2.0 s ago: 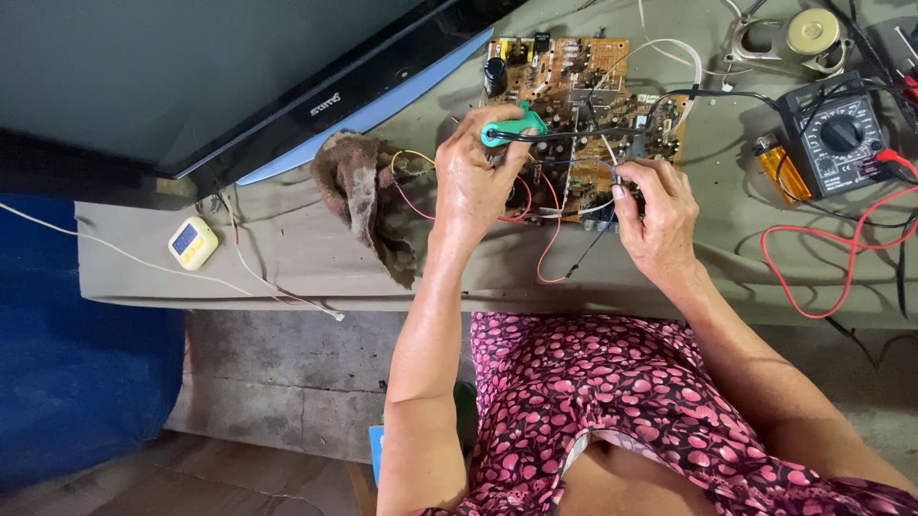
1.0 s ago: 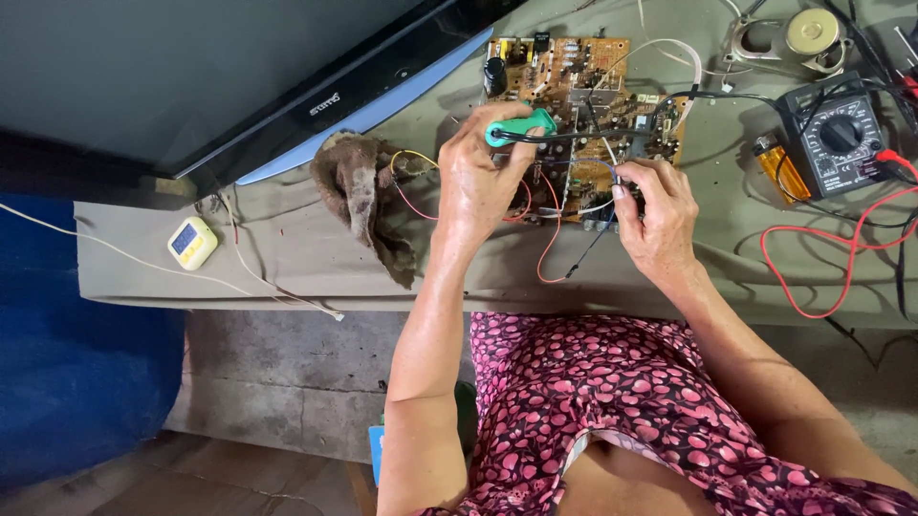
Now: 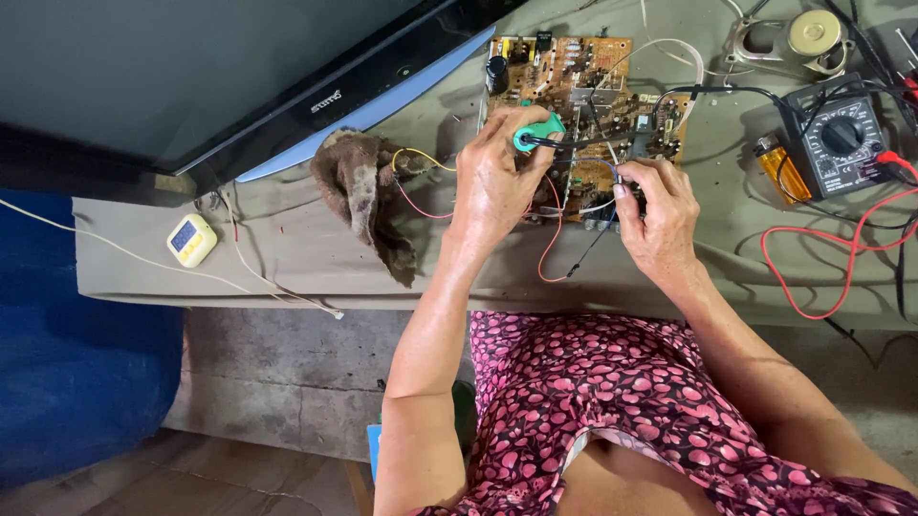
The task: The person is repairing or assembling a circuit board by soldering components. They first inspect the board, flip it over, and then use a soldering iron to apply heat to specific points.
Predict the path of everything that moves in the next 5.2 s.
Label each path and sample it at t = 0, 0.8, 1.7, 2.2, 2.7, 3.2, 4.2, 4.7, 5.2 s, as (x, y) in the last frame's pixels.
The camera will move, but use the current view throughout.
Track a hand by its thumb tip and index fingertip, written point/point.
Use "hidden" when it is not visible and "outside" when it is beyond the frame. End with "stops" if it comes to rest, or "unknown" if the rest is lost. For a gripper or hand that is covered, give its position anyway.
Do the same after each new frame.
green soldering iron: (541, 132) (543, 128) (533, 118) (532, 122) (531, 125) (533, 125) (515, 123) stops
left hand: (552, 137)/(548, 114) (556, 136)/(550, 114) (531, 135)/(534, 103) (527, 139)/(534, 111) (531, 136)/(535, 111) (533, 137)/(537, 113) (522, 130)/(518, 111) stops

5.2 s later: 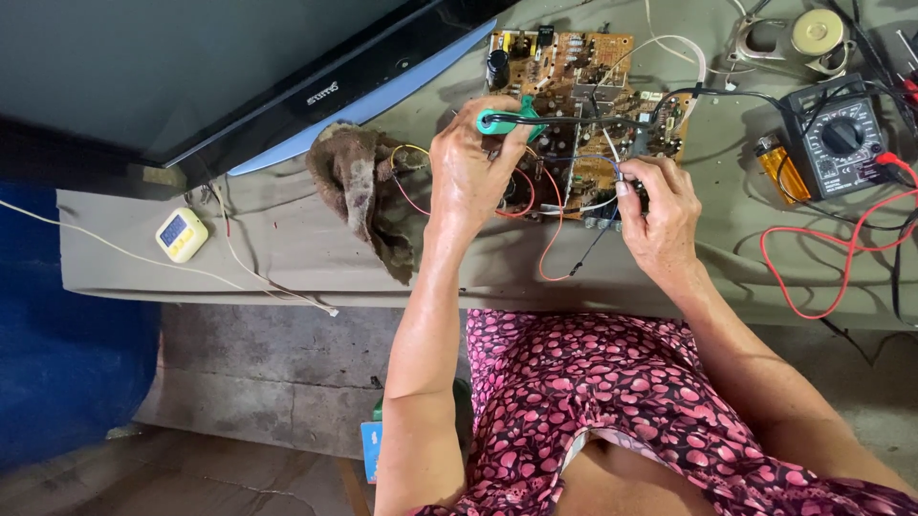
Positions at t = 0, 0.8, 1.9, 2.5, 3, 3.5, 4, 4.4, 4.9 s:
green soldering iron: (514, 120) (507, 124) (497, 121) (510, 142) (522, 148) (532, 153) (536, 153) stops
left hand: (523, 123)/(518, 111) (519, 122)/(508, 111) (509, 119)/(501, 126) (527, 153)/(514, 134) (539, 157)/(527, 139) (545, 160)/(535, 144) (549, 159)/(539, 144) (553, 159)/(544, 145) (550, 155)/(539, 139)
right hand: (624, 181)/(623, 172) (625, 180)/(624, 171) (625, 180)/(622, 171) (622, 180)/(620, 170) (619, 169)/(624, 146) (602, 177)/(608, 153) stops

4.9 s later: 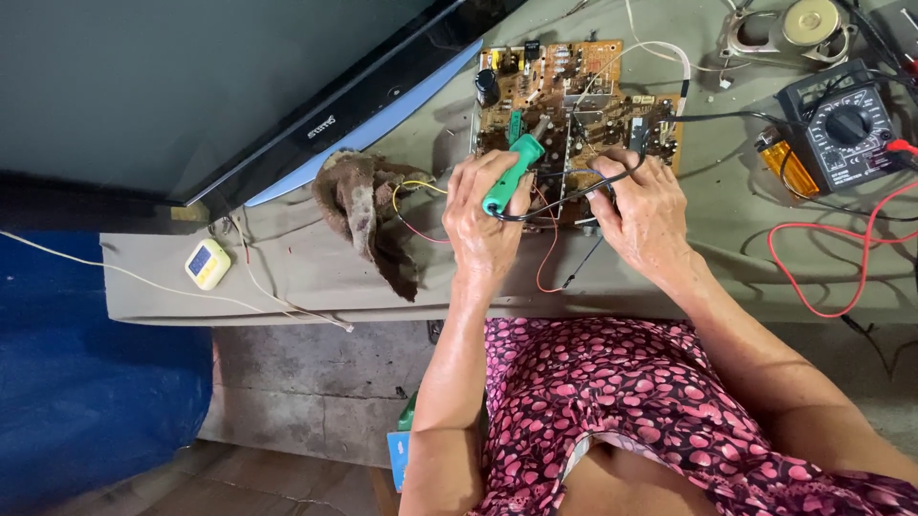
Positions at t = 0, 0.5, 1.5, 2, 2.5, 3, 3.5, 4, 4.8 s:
green soldering iron: (515, 168) (528, 155) (525, 127) (527, 125) (516, 130) (515, 134) (507, 138) stops
left hand: (530, 175)/(517, 161) (545, 162)/(532, 145) (538, 140)/(526, 111) (540, 134)/(532, 106) (530, 135)/(518, 113) (528, 140)/(515, 118) (521, 142)/(509, 122) (514, 146)/(509, 127) (506, 160)/(505, 130)

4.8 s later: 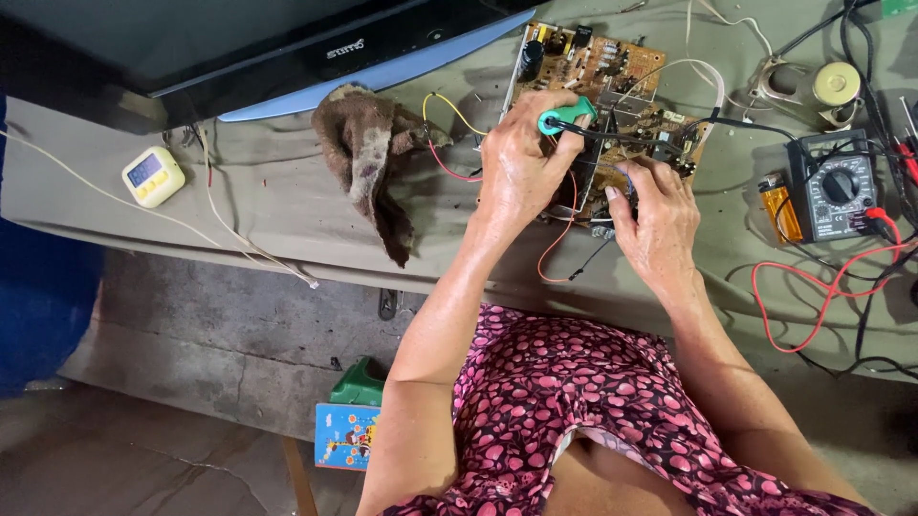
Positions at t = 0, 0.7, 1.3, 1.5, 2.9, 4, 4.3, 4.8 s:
green soldering iron: (569, 116) (566, 116) (568, 118) (567, 115) (580, 142) (612, 165) (623, 156) (690, 121)
left hand: (569, 134)/(575, 102) (568, 127)/(573, 105) (568, 128)/(570, 104) (574, 125)/(569, 101) (596, 159)/(590, 128) (601, 172)/(610, 140) (605, 181)/(616, 143) (516, 182)/(472, 141)
right hand: (615, 187)/(622, 166) (615, 185)/(622, 164) (615, 186)/(621, 166) (615, 188)/(621, 167) (610, 201)/(624, 179) (613, 178)/(639, 133) (622, 166)/(628, 142) (719, 120)/(717, 112)

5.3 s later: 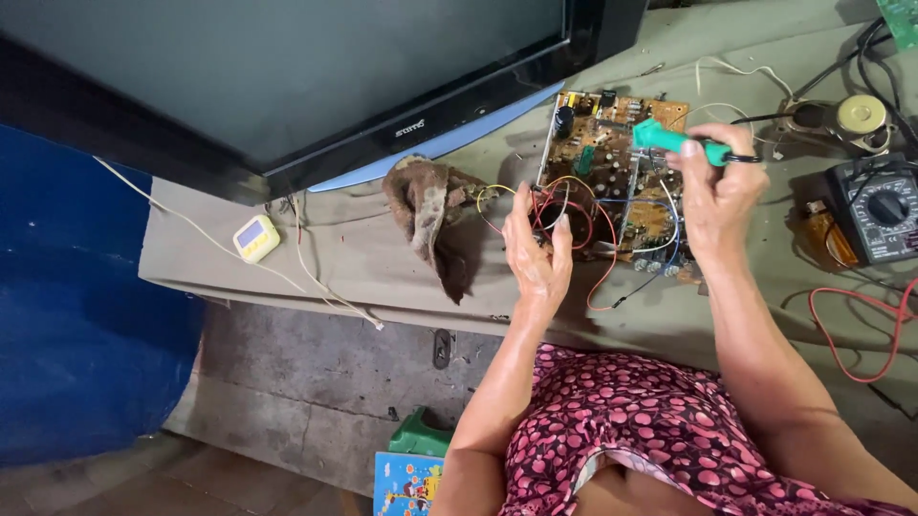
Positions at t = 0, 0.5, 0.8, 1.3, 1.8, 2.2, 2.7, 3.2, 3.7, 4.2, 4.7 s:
green soldering iron: (673, 140) (661, 145) (688, 124) (691, 131) (714, 159) (697, 163) (686, 169) (671, 178) (665, 177) (640, 189) (643, 189)
left hand: (560, 218)/(524, 189) (584, 254)/(513, 220) (575, 252)/(523, 226) (571, 243)/(501, 219) (568, 208)/(513, 188) (557, 209)/(514, 187) (556, 214)/(508, 191) (552, 215)/(508, 192) (551, 215)/(507, 193) (546, 217)/(488, 199) (541, 238)/(510, 217)
right hand: (689, 141)/(693, 136) (687, 145)/(681, 139) (727, 108)/(714, 113) (731, 115)/(717, 119) (760, 137)/(738, 147) (734, 140)/(715, 156) (719, 149)/(703, 175) (698, 161)/(690, 168) (696, 165)/(681, 179) (659, 187)/(656, 182) (663, 184)/(662, 180)

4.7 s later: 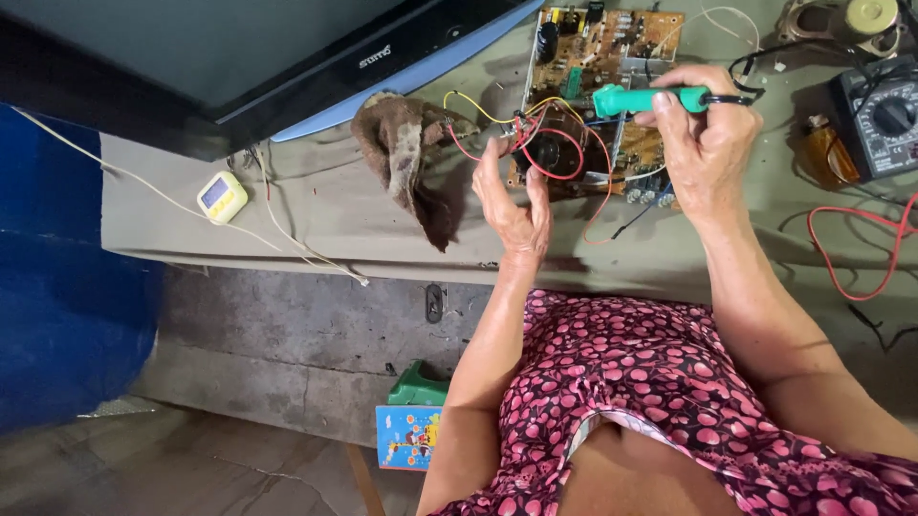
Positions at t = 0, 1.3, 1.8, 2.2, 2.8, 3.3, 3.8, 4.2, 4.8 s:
green soldering iron: (640, 100) (779, 80) (869, 72) (859, 105) (839, 112) (815, 103) (808, 102) (787, 101) (777, 102)
left hand: (527, 167)/(492, 145) (609, 243)/(606, 226) (610, 226)/(604, 210) (625, 234)/(625, 229) (628, 215)/(621, 184) (635, 216)/(622, 181) (632, 210)/(617, 172) stops
right hand: (663, 91)/(660, 89) (838, 59)/(817, 58) outside (870, 124)/(877, 103) (913, 105)/(894, 105) (878, 92)/(858, 94) (874, 88)/(849, 96) (851, 89)/(829, 94) (837, 89)/(802, 112)

